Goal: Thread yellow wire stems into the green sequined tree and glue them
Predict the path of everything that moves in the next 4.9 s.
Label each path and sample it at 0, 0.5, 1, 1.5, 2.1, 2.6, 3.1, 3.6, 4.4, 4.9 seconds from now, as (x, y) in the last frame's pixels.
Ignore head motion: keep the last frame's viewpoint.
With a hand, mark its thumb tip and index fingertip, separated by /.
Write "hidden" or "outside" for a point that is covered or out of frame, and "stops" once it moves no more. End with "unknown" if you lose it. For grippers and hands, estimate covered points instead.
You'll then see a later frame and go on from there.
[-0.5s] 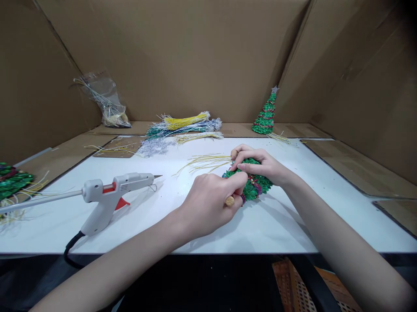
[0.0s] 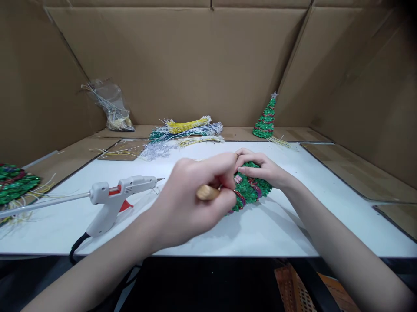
wooden-handled awl: (209, 192) (202, 143) (182, 152) (162, 161) stops
yellow wire stem: hidden hidden hidden hidden hidden (223, 160) (236, 133) (246, 147) (255, 148) (259, 148)
left hand: (225, 189)/(223, 200) (215, 149)/(214, 145) (209, 155)/(205, 149) (221, 166)/(213, 166) (210, 164)/(209, 168) (216, 168)/(213, 170) (220, 145)/(219, 149) (233, 154)/(229, 158) (242, 163)/(240, 162) (235, 161)/(232, 166)
right hand: (237, 170)/(235, 176) (238, 171)/(234, 176) (239, 171)/(235, 176) (242, 164)/(235, 170) (256, 150)/(239, 162) (256, 146)/(244, 155) (259, 141)/(255, 146) (267, 137)/(260, 144) (276, 136)/(271, 136) (287, 132)/(277, 135)

